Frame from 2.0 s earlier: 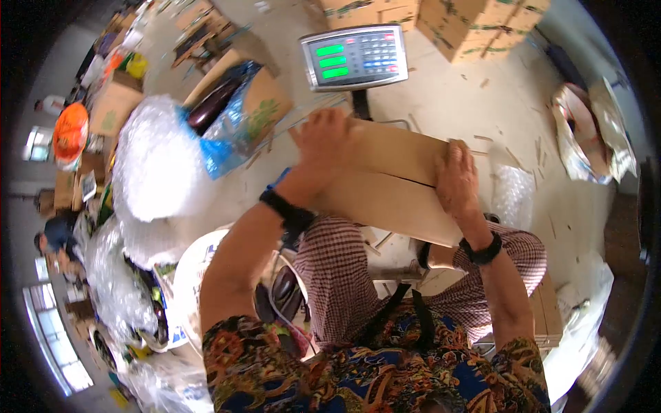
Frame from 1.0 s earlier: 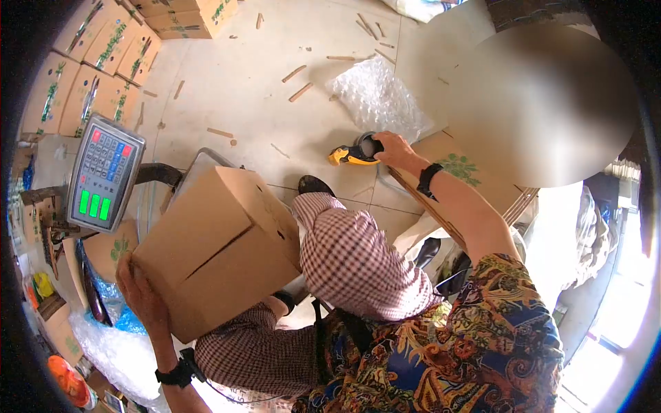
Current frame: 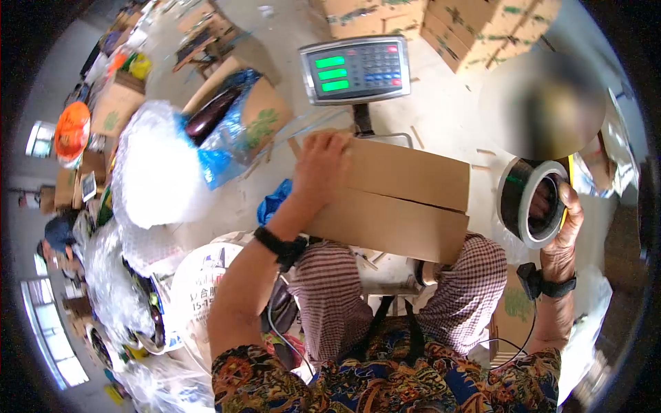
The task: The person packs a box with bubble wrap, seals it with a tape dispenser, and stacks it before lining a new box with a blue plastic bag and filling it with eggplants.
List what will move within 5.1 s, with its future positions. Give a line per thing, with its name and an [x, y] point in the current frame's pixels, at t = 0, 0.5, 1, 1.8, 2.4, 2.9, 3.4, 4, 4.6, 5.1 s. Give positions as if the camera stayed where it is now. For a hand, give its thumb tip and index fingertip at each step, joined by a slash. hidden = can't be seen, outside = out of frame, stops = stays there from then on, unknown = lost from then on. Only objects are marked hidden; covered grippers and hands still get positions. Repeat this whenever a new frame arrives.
brown cardboard box: [387, 198] [396, 195] [397, 195] [389, 198] [389, 198] [389, 198] [399, 195] [391, 196] [408, 193] [411, 191]
yellow tape dispenser: [537, 201] [437, 167] [395, 167] [352, 183] [374, 191] [365, 185] [371, 187] [407, 188] [503, 222] [492, 216]
left hand: [345, 154]/[345, 139] [345, 156]/[345, 138] [343, 155]/[342, 137] [336, 166]/[334, 159] [260, 164]/[260, 175] [325, 182]/[324, 179] [342, 167]/[340, 155] [375, 137]/[382, 122] [395, 144]/[390, 135] [373, 139]/[373, 126]
right hand: [569, 188]/[545, 172] [449, 209]/[461, 153] [403, 201]/[429, 159] [381, 218]/[396, 166] [402, 224]/[414, 178] [396, 212]/[402, 176] [398, 210]/[406, 179] [434, 218]/[443, 176] [501, 245]/[518, 216] [487, 239]/[498, 214]

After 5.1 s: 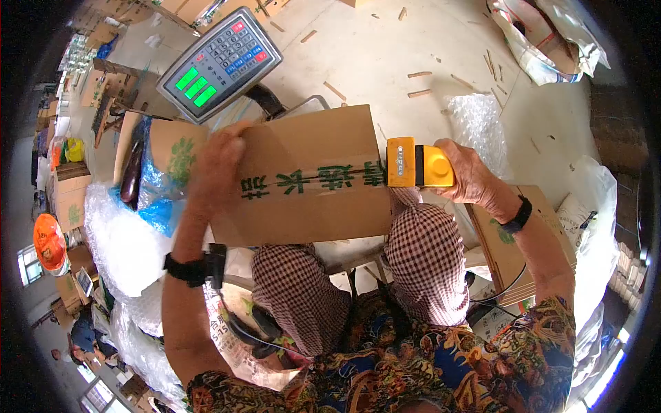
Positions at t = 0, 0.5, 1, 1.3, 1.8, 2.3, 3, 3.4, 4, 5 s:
brown cardboard box: [302, 178] [297, 180] [301, 179] [297, 180] [303, 179] [299, 179] [275, 190] [268, 181] [290, 173] [308, 200]
yellow tape dispenser: [418, 165] [410, 164] [426, 164] [435, 165] [431, 167] [425, 170] [425, 170] hidden hidden hidden
left hand: [236, 144]/[235, 128] [227, 148]/[223, 136] [230, 149]/[222, 137] [227, 149]/[221, 138] [223, 151]/[215, 135] [219, 147]/[207, 137] [171, 198]/[179, 189] [172, 225]/[177, 188] [224, 209]/[228, 201] [193, 227]/[194, 215]
right hand: [428, 191]/[434, 154] [418, 190]/[424, 151] [432, 181]/[437, 155] [446, 179]/[452, 158] [381, 159]/[385, 154] [395, 113]/[380, 106] [372, 101]/[354, 108] [351, 292]/[336, 282] [352, 137]/[351, 153] [336, 164]/[334, 144]

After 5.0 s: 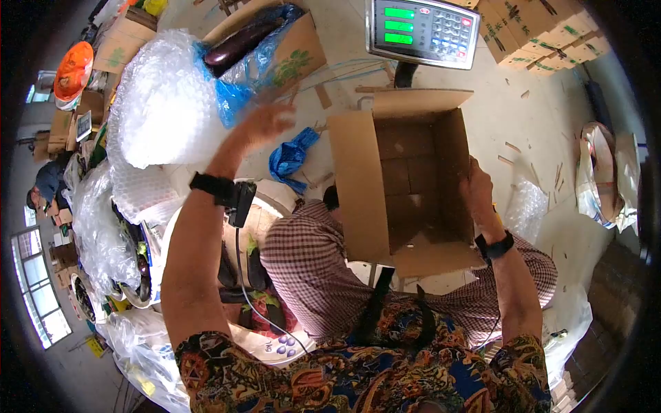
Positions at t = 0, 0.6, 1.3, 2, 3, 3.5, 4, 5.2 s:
brown cardboard box: [408, 184] [428, 188] stops
blue plastic liner bag: [291, 158] [298, 144] [487, 176] [596, 320] hidden [476, 380] [513, 355] [529, 330]
left hand: [294, 132]/[297, 123] [290, 168]/[289, 167] [349, 155]/[330, 138] [336, 100]/[343, 68] [580, 92]/[572, 105] [500, 78]/[499, 79] [552, 155]/[535, 115] [473, 221]/[466, 183]
right hand: [463, 173]/[467, 157] [467, 172]/[474, 160] [455, 209]/[442, 134] unknown

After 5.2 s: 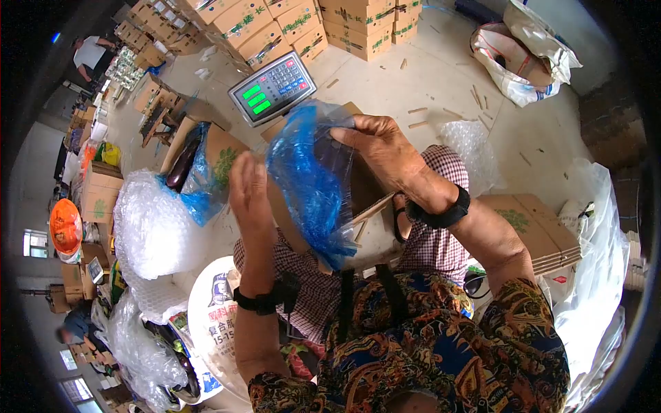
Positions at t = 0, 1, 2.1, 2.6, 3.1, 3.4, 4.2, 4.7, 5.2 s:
blue plastic liner bag: [312, 181] [349, 185] [295, 141] [319, 152] [311, 139] [304, 137] [316, 156] [332, 168] [336, 167]
left hand: [268, 167]/[266, 156] [241, 208]/[238, 205] [222, 145]/[227, 147] [245, 192]/[247, 194] [251, 192]/[247, 176] [296, 208]/[299, 186] [306, 182]/[294, 175] [318, 261]/[320, 248] [302, 226]/[306, 215]
right hand: [335, 136]/[328, 137] [459, 98]/[462, 106] [357, 67]/[362, 77] [397, 92]/[403, 89] [345, 145]/[335, 141] [352, 135]/[347, 128] [400, 161]/[393, 155] [437, 251]/[430, 241] [454, 232]/[446, 228]

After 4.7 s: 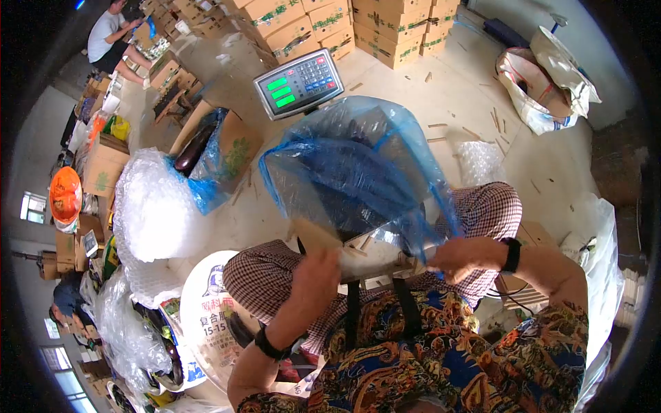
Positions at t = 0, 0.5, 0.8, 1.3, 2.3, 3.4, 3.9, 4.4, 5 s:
blue plastic liner bag: [353, 173] [360, 174] [357, 192] [356, 185] [343, 184] [347, 186] [368, 189] [350, 186] [350, 186]
left hand: [329, 268]/[333, 255] [317, 230]/[323, 219] [308, 291]/[309, 278] [274, 216]/[274, 194] [303, 204]/[294, 172] [300, 207]/[289, 177] [283, 224]/[279, 210] [250, 264]/[250, 256] [271, 291]/[271, 287]
right hand: [449, 271]/[443, 260] [470, 255]/[463, 250] [473, 256]/[468, 251] [411, 181]/[410, 150] [361, 182]/[367, 175] [344, 182]/[346, 181] [337, 184]/[335, 180] [329, 198]/[328, 190] [443, 127]/[445, 116]

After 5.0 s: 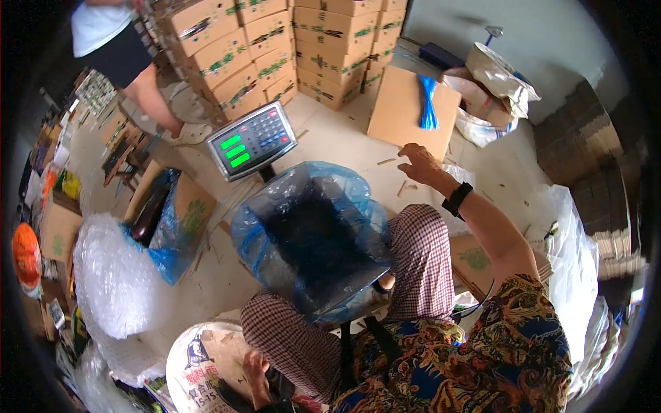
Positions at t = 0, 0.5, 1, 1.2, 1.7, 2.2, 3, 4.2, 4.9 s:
cardboard box with blue bags inside: [413, 112] [413, 112] [413, 112] [412, 108] [410, 134] [377, 149] [369, 134] hidden [374, 150]
folded blue plastic bag: [428, 101] [428, 101] [428, 101] [428, 101] [433, 161] [394, 188] [375, 193] stops
dark purple eggplant: [255, 384] [255, 384] [255, 384] [255, 384] [255, 384] [255, 384] [255, 384] [268, 249] hidden
left hand: [257, 355]/[256, 351] [259, 332]/[258, 328] [274, 268]/[272, 267] [277, 257]/[276, 256] [275, 258]/[274, 256] [256, 307]/[256, 302] [252, 406]/[250, 402] [245, 346]/[198, 311] [273, 371]/[257, 368]
right hand: [399, 168]/[400, 156] [418, 178]/[419, 165] [407, 142]/[415, 122] [408, 146]/[414, 124] [423, 150]/[420, 137] [394, 182]/[387, 174] [374, 172]/[369, 156] [214, 275]/[211, 267] [305, 264]/[307, 260]

